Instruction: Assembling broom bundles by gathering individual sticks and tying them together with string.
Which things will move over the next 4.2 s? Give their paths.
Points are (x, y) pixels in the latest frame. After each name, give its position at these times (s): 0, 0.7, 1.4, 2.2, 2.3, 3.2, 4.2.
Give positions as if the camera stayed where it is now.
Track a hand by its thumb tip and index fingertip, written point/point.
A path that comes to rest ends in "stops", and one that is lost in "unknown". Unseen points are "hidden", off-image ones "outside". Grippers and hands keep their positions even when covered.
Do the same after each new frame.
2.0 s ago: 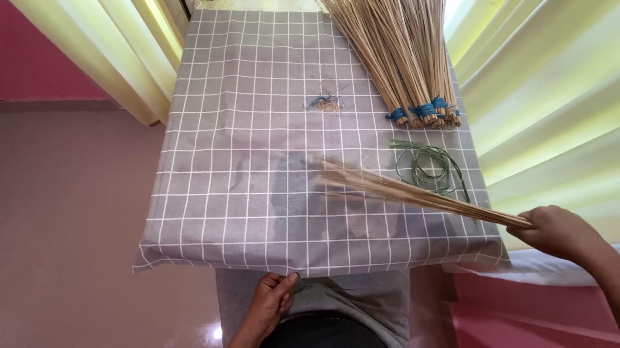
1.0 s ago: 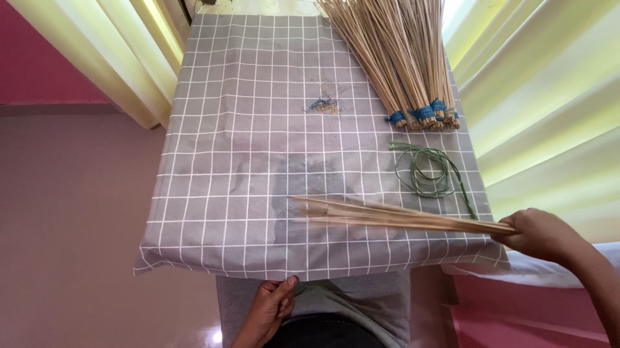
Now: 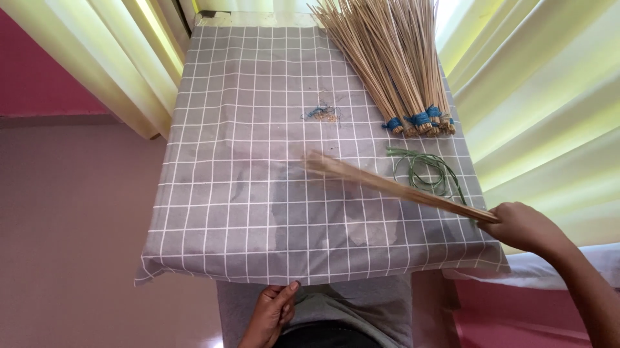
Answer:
untied bunch of thin broom sticks: (418, 195) (396, 196) (385, 211) (422, 206) (427, 200) (316, 213) (338, 222)
left hand: (297, 285)/(286, 300) (271, 252)/(257, 211) (272, 251)/(264, 219) (271, 251)/(265, 219) (270, 251)/(265, 220) (226, 177)/(214, 156) (227, 177)/(216, 157)
right hand: (477, 224)/(499, 237) (453, 245)/(461, 256) (445, 247)/(458, 259) (491, 243)/(516, 256) (494, 240)/(518, 254) (326, 276)/(346, 280) (349, 283)/(371, 288)

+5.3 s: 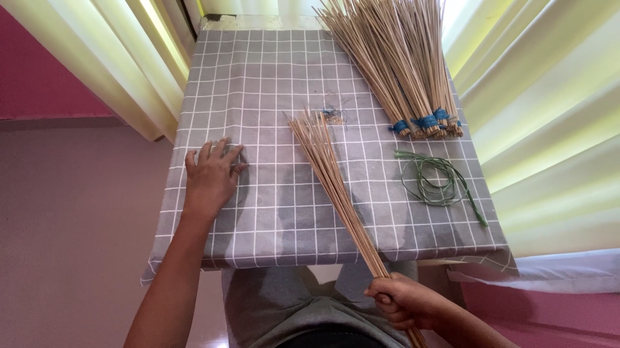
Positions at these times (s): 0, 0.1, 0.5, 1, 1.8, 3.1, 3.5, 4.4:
untied bunch of thin broom sticks: (353, 222) (338, 217) (282, 210) (268, 180) (280, 177) (314, 188) (376, 182) (434, 197)
left hand: (244, 165)/(241, 147) (236, 156)/(234, 139) (223, 142)/(223, 132) (228, 147)/(226, 133) (229, 147)/(225, 134) stops
right hand: (365, 292)/(388, 298) (351, 290)/(376, 296) (284, 267)/(306, 271) (261, 238)/(285, 243) (261, 223)/(278, 229) (360, 257)/(371, 266) (424, 230)/(433, 241) (501, 235)/(523, 235)

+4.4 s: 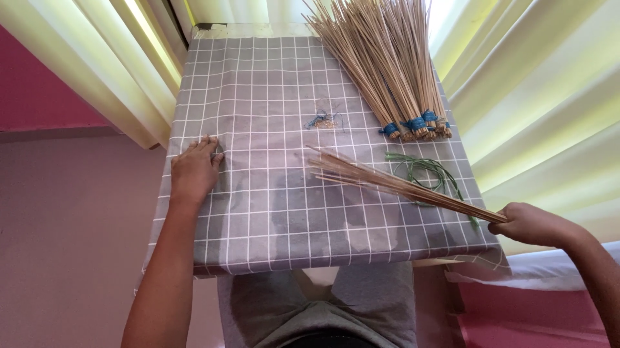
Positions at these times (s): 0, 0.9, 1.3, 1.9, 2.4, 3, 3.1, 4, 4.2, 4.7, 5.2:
untied bunch of thin broom sticks: (426, 195) (440, 194) (409, 196) (411, 196) (414, 198) (357, 181) (350, 181) (307, 131) (297, 109) (312, 96) (287, 91)
left hand: (220, 155)/(216, 140) (220, 154)/(215, 140) (221, 155)/(216, 139) (219, 155)/(215, 140) (217, 153)/(215, 139) (280, 116)/(302, 127) (281, 115)/(292, 125) (320, 103)/(319, 129) (317, 74)/(318, 105) (337, 100)/(324, 127) (310, 86)/(309, 122)
right hand: (493, 230)/(514, 230) (506, 234)/(527, 229) (469, 231)/(488, 234) (473, 237)/(491, 240) (474, 240)/(494, 245) (355, 242)/(379, 253) (348, 243)/(372, 253) (294, 213)/(308, 226) (293, 202)/(293, 183) (313, 172)/(311, 161) (294, 183)/(300, 168)

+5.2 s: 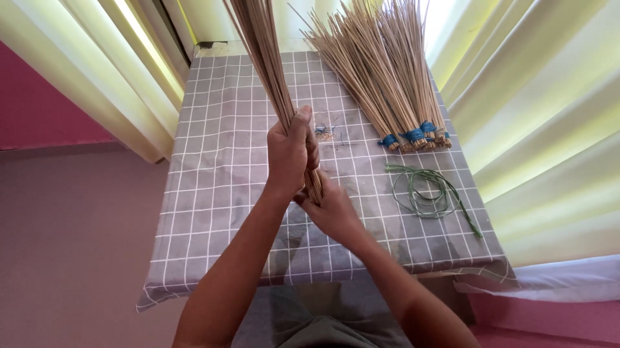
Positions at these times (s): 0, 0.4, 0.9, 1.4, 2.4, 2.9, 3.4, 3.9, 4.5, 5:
untied bunch of thin broom sticks: (285, 108) (276, 132) (206, 105) (209, 106) (201, 106) (239, 102) (258, 106) (221, 120) (212, 137) (213, 136)
left hand: (306, 104)/(307, 139) (300, 136)/(276, 147) (218, 99)/(207, 110) (219, 106)/(208, 114) (211, 101)/(213, 107) (251, 92)/(255, 99) (277, 97)/(275, 115) (226, 115)/(227, 139) (220, 134)/(208, 139) (219, 134)/(209, 132)
right hand: (294, 198)/(300, 182) (284, 208)/(279, 210) (302, 201)/(301, 198) (307, 209)/(304, 209) (310, 210)/(306, 211) (285, 181)/(285, 168) (274, 180)/(264, 182) (281, 197)/(277, 187) (293, 207)/(288, 201) (228, 204)/(230, 194)

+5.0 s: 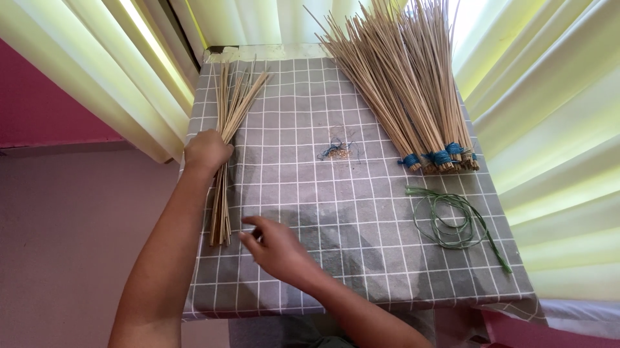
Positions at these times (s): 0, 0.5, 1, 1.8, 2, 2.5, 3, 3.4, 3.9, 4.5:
left hand: (229, 148)/(218, 145) (231, 137)/(220, 143) (232, 139)/(217, 145) (232, 138)/(216, 143) (231, 138)/(215, 125) (211, 121)/(209, 118) (208, 130)/(207, 114) (207, 130)/(205, 114) (207, 130)/(205, 113) (196, 152)/(186, 136)
right hand: (238, 235)/(240, 220) (206, 254)/(217, 221) (225, 241)/(226, 216) (389, 223)/(373, 218) (408, 227)/(392, 221) (504, 146)/(496, 146) (475, 123)/(470, 137) (473, 123)/(467, 140) (475, 121)/(469, 138) (491, 139)/(489, 148)

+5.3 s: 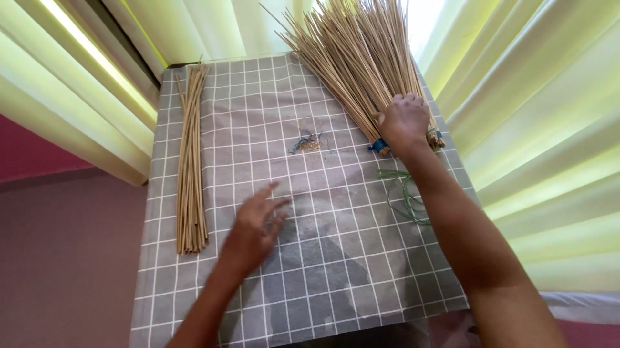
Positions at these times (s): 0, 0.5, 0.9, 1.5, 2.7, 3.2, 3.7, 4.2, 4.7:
stick bundle tied with blue string: (389, 75) (401, 76) (307, 180) (260, 190) (254, 191) (302, 193) (335, 170) (340, 168) (354, 172)
left hand: (283, 216)/(288, 201) (289, 234)/(289, 215) (299, 206)/(330, 191) (281, 206)/(290, 216) (273, 211)/(281, 220) (326, 216)/(335, 233) (156, 177)/(156, 163) (159, 192)/(159, 173) (174, 242)/(154, 226)
right hand: (377, 115)/(401, 108) (408, 132)/(423, 126) (332, 242)/(325, 250) (367, 278)/(373, 254) (501, 251)/(494, 255) (357, 275)/(337, 263) (345, 234)/(336, 236) (345, 235)/(336, 236) (367, 234)/(362, 240)

